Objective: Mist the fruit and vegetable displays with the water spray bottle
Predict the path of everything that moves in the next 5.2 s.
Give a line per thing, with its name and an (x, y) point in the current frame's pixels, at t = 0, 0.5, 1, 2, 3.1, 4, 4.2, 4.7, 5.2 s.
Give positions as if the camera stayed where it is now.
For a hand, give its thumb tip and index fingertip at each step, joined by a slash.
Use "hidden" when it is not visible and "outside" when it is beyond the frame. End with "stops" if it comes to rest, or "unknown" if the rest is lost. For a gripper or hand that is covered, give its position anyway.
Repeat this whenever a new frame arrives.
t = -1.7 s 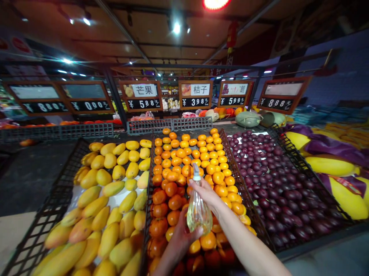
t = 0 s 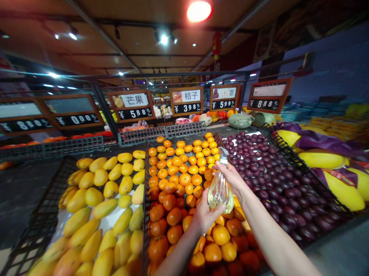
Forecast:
clear spray bottle with yellowish liquid: (221, 189) (254, 257) outside hidden outside (337, 235) (351, 222) (350, 219) (305, 209)
left hand: (225, 206)/(215, 188) outside/(248, 246) outside (231, 263)/(230, 269) (326, 236)/(322, 242) (358, 255)/(298, 227) outside/(328, 219) outside/(332, 213) (310, 216)/(277, 207)
right hand: (213, 161)/(215, 163) (242, 219)/(237, 215) outside/(234, 254) outside outside/(362, 220) (320, 202)/(305, 205) (340, 186)/(319, 192) (331, 189)/(308, 187) (299, 191)/(282, 187)

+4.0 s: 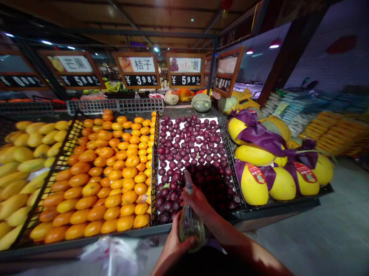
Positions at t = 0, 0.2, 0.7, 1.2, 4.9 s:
clear spray bottle with yellowish liquid: (191, 221) (209, 214) (206, 211) (174, 197) outside
left hand: (192, 238)/(184, 210) (208, 226)/(204, 208) (206, 222)/(206, 204) (172, 203)/(169, 191) unknown
right hand: (181, 193)/(184, 193) (218, 183)/(213, 185) (205, 184)/(205, 179) (160, 180)/(165, 175) outside/(302, 247)

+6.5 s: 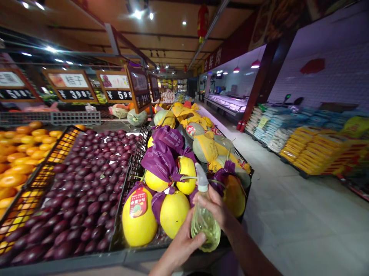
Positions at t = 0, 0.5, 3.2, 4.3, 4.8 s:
clear spray bottle with yellowish liquid: (205, 218) (217, 195) hidden (260, 140) (262, 145)
left hand: (203, 234)/(202, 206) (223, 219)/(215, 188) (238, 184)/(231, 178) (242, 155)/(238, 156) (244, 157)/(241, 156)
right hand: (197, 196)/(195, 189) (217, 168)/(215, 172) unknown

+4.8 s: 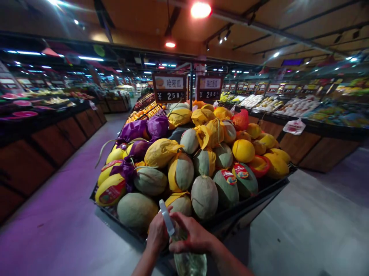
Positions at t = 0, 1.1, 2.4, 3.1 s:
clear spray bottle with yellowish liquid: (186, 253) (194, 188) (285, 226) (266, 214)
left hand: (171, 218)/(175, 212) (187, 211)/(182, 195) (283, 236)/(281, 227) (270, 225)/(260, 208)
right hand: (170, 255)/(166, 225) (188, 165)/(187, 164) (272, 195)/(267, 198) (252, 199)/(243, 190)

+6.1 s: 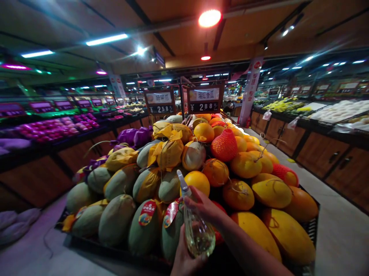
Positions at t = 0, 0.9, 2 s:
clear spray bottle with yellowish liquid: (197, 225) (205, 180) (223, 152)
left hand: (205, 252)/(198, 222) (208, 195)/(206, 181) (221, 158)/(219, 158)
right hand: (183, 198)/(182, 196) (196, 152)/(200, 156) (226, 126)/(223, 134)

